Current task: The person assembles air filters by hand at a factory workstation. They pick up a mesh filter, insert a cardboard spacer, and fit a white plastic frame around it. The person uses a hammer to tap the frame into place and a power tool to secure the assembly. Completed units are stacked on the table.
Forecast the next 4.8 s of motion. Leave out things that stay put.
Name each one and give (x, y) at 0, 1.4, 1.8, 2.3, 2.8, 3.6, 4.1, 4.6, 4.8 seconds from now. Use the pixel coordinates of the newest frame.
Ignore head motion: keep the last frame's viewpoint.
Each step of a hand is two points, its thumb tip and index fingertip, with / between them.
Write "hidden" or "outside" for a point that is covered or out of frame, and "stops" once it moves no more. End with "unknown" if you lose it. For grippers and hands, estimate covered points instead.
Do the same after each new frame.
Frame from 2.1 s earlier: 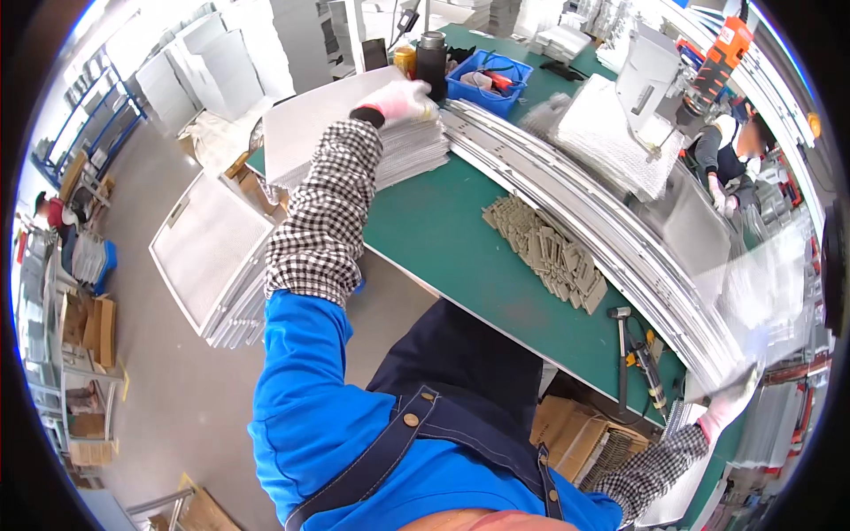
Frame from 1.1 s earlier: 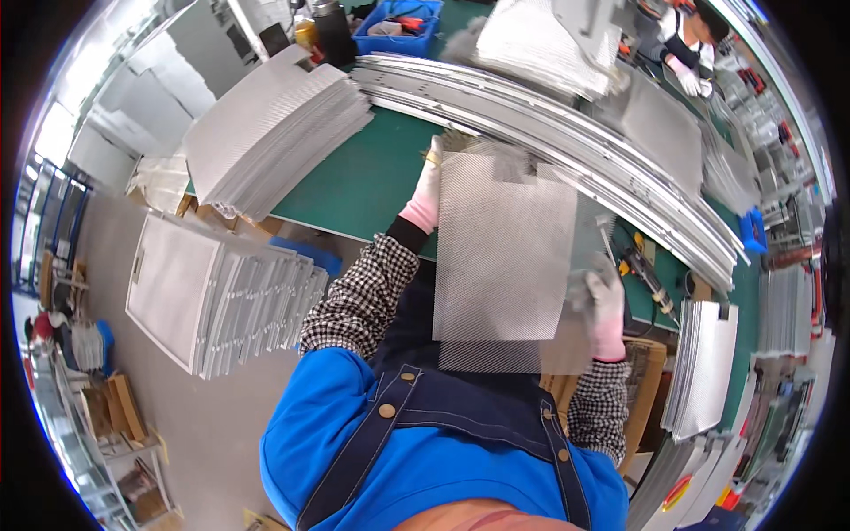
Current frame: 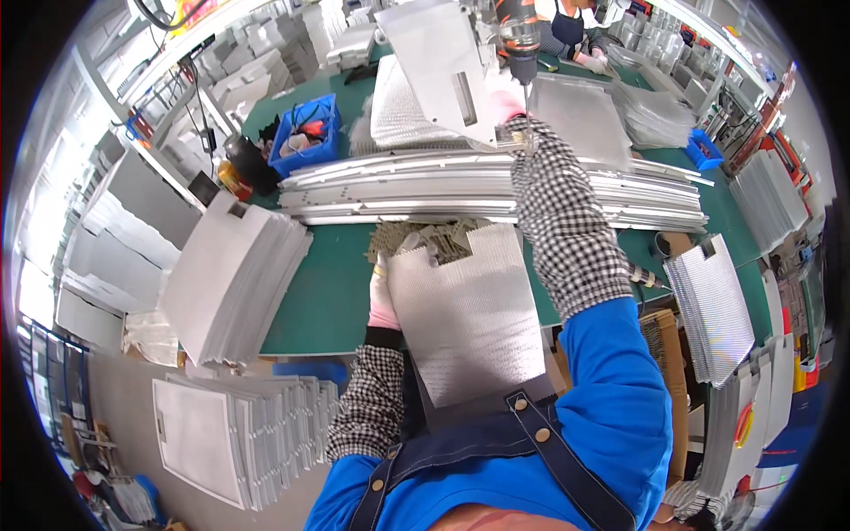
notched metal mesh sheet: (467, 319) (466, 327) (460, 320) (462, 336) (464, 335) (463, 323) (461, 323) (466, 332) (467, 333)
notched metal mesh sheet: (425, 104) (414, 116) (460, 320) (468, 334) (467, 334) hidden hidden hidden hidden
notched metal mesh sheet: (582, 117) (582, 117) (582, 117) (582, 117) (582, 117) (555, 119) (580, 107) (475, 327) (476, 328)
left hand: (374, 258)/(410, 241) (387, 248)/(417, 234) (368, 255)/(407, 245) (355, 259)/(409, 240) (355, 256)/(406, 239) (361, 261)/(399, 246) (358, 261)/(397, 247) stops
right hand: (458, 90)/(480, 76) (496, 111)/(490, 93) (522, 311)/(520, 300) (534, 322)/(528, 313) (532, 316)/(525, 307) (598, 138)/(614, 132) (620, 118)/(619, 111) (530, 323)/(521, 303) (530, 323)/(521, 303)

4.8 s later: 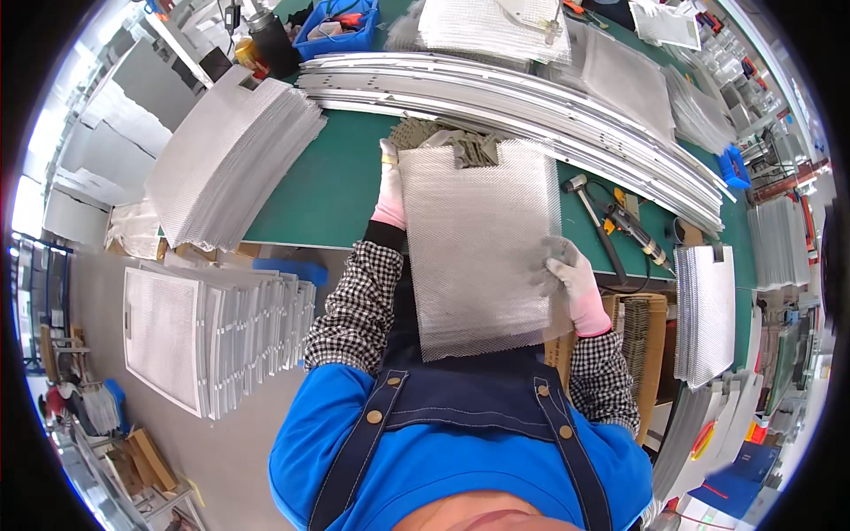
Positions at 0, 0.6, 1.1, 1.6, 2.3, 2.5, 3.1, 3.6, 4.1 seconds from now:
notched metal mesh sheet: (481, 250) (451, 235) (455, 229) (478, 241) (480, 237) (464, 210) (484, 281) (505, 309) (492, 271)
notched metal mesh sheet: (711, 312) (713, 318) (758, 268) (526, 233) (485, 243) hidden hidden hidden hidden
gray-brown spacer plate: hidden hidden hidden hidden hidden hidden (541, 192) (563, 179) (594, 153)
left hand: (382, 137)/(445, 136) (366, 142)/(375, 135) (366, 136)/(379, 137) (383, 139)/(438, 139) (377, 136)/(442, 130) (332, 111)/(414, 90) (424, 243)/(467, 182) (393, 307)/(478, 246) (422, 208)/(468, 182)
right hand: (547, 262)/(542, 239) (672, 274)/(680, 266) (748, 320)/(756, 310) (608, 240)/(612, 225) (553, 236)/(564, 209) (535, 249)/(546, 211) (515, 322)/(514, 311) (542, 202)/(541, 157) (571, 161)/(569, 147)

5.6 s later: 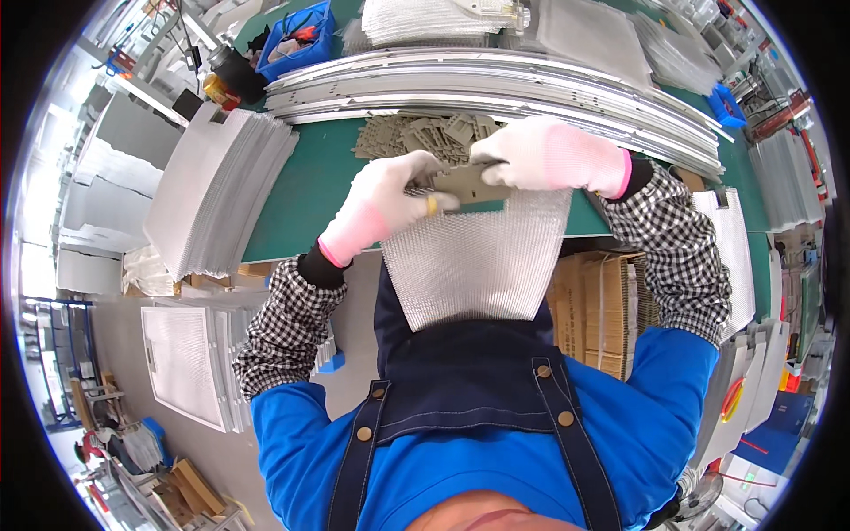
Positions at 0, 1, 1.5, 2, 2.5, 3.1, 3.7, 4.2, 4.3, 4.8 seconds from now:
notched metal mesh sheet: (475, 259) (469, 267) (466, 254) (464, 236) (471, 245) (470, 258) (469, 264) (474, 261) (476, 260) (485, 269)
gray-brown spacer plate: (467, 185) (479, 205) (473, 182) (463, 165) (459, 184) (436, 208) (439, 212) (464, 201) (475, 204) (518, 229)
long white frame strip: hidden hidden hidden (504, 91) (466, 57) (414, 189) (427, 211) (453, 202) (455, 200) (449, 215)
left hand: (443, 202)/(434, 173) (475, 235)/(476, 213) (417, 200)/(410, 185) (374, 161)/(387, 151) (392, 172)/(404, 168) (419, 198)/(419, 190) (439, 222)/(423, 190) (389, 236)/(374, 200) (396, 233)/(384, 195) (426, 238)/(407, 220)
right hand: (494, 176)/(479, 155) (512, 201)/(513, 187) (466, 184)/(437, 164) (594, 120)/(592, 111) (623, 121)/(622, 106) (488, 190)/(479, 174) (521, 219)/(508, 198) (565, 202)/(567, 191) (567, 206)/(570, 189) (568, 231)/(560, 204)

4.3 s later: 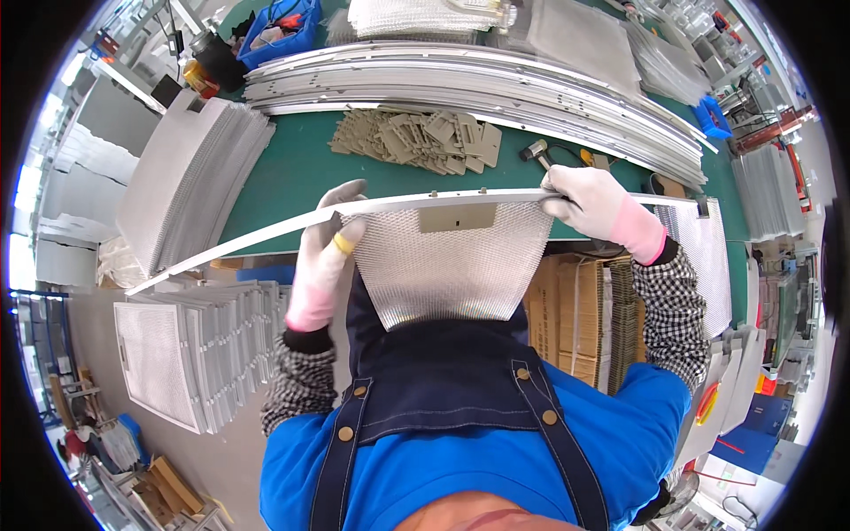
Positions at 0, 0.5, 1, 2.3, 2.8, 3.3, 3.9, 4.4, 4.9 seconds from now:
notched metal mesh sheet: (452, 263) (461, 273) (454, 266) (432, 255) (490, 146) (570, 145) (521, 177) (508, 168) (523, 169)
gray-brown spacer plate: (458, 218) (443, 235) (433, 229) (414, 207) (565, 71) (667, 104) (585, 92) (573, 78) (601, 86)
long white frame strip: (432, 200) (425, 217) (415, 209) (395, 187) outside outside (505, 15) outside (529, 6)
left hand: (369, 234)/(358, 193) (400, 239)/(381, 221) (389, 229)/(375, 215) (383, 200)/(372, 187) outside (548, 85)/(528, 72) (423, 177)/(425, 169) (407, 194)/(411, 188) (404, 226)/(407, 212)
right hand: (546, 209)/(550, 192) (547, 236)/(540, 207) (521, 218)/(521, 210) (495, 262)/(492, 247) (579, 196)/(567, 169) (635, 219)/(625, 187) (605, 219)/(588, 198) (598, 208)/(583, 193) (614, 214)/(601, 196)

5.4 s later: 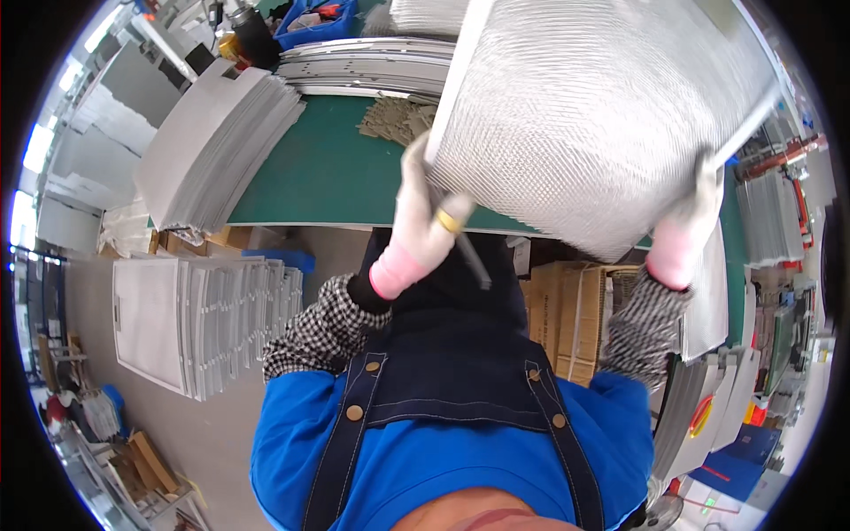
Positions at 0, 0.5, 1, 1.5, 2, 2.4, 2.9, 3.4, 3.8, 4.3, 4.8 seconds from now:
notched metal mesh sheet: (598, 106) (444, 256) (408, 263) (409, 269) (411, 266) (396, 276) (413, 267) (419, 268) (418, 272) (421, 271) (413, 278)
gray-brown spacer plate: (496, 159) (348, 253) (311, 289) (314, 285) (319, 284) (301, 296) hidden hidden hidden hidden hidden
long white frame strip: (465, 46) (327, 314) (318, 345) (318, 339) (320, 335) (316, 344) (323, 323) (330, 322) (332, 319) (331, 321) (323, 330)
left hand: (462, 190)/(438, 136) (394, 181)/(405, 158) (402, 202)/(405, 187) (377, 216)/(385, 196) (415, 199)/(420, 187) (414, 216)/(413, 207) (473, 204)/(474, 189) (481, 206)/(481, 197) (474, 217)/(484, 206) (486, 215)/(484, 208) (472, 223)/(486, 198)
right hand: (705, 156)/(699, 133) (465, 202)/(462, 193) (451, 201)/(446, 189) (449, 202)/(451, 208) (476, 203)/(473, 195) (436, 207)/(438, 204) (498, 206)/(500, 202) (503, 212)/(506, 211) (505, 225)/(510, 231) (508, 212)/(509, 209) (502, 228)/(516, 219)

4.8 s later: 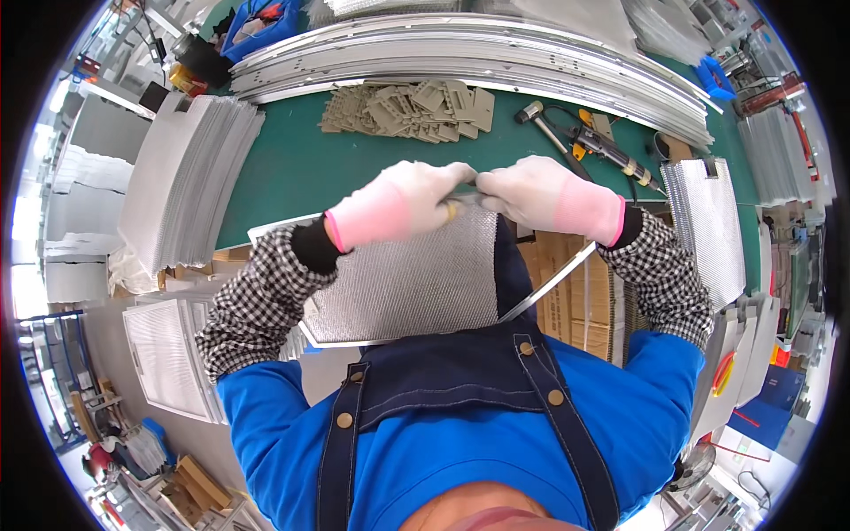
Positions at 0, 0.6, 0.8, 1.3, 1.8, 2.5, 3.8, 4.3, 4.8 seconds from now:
notched metal mesh sheet: (398, 276) (388, 131) (441, 113) (448, 221) (402, 218) (471, 226) (464, 230) (454, 225) (459, 232)
gray-brown spacer plate: hidden hidden (444, 184) (472, 302) (456, 293) (465, 299) (452, 295) (458, 293) (461, 298)
long white frame strip: (319, 345) (476, 228) (532, 182) (541, 296) (526, 271) (530, 294) (512, 289) (517, 288) (522, 294)
left hand: (450, 208)/(461, 178) (217, 101)/(230, 78) (283, 103)/(288, 95) (333, 168)/(311, 136) (400, 134)/(384, 106) (430, 171)/(432, 146) (404, 185)/(407, 151) (371, 168)/(371, 143) (377, 169)/(386, 167)
right hand: (483, 208)/(498, 195) (528, 159)/(531, 126) (592, 102)/(586, 95) (510, 116)/(507, 112) (427, 123)/(432, 114) (481, 169)/(470, 136) (483, 176)/(452, 154) (404, 162)/(403, 133) (415, 207)/(418, 161)

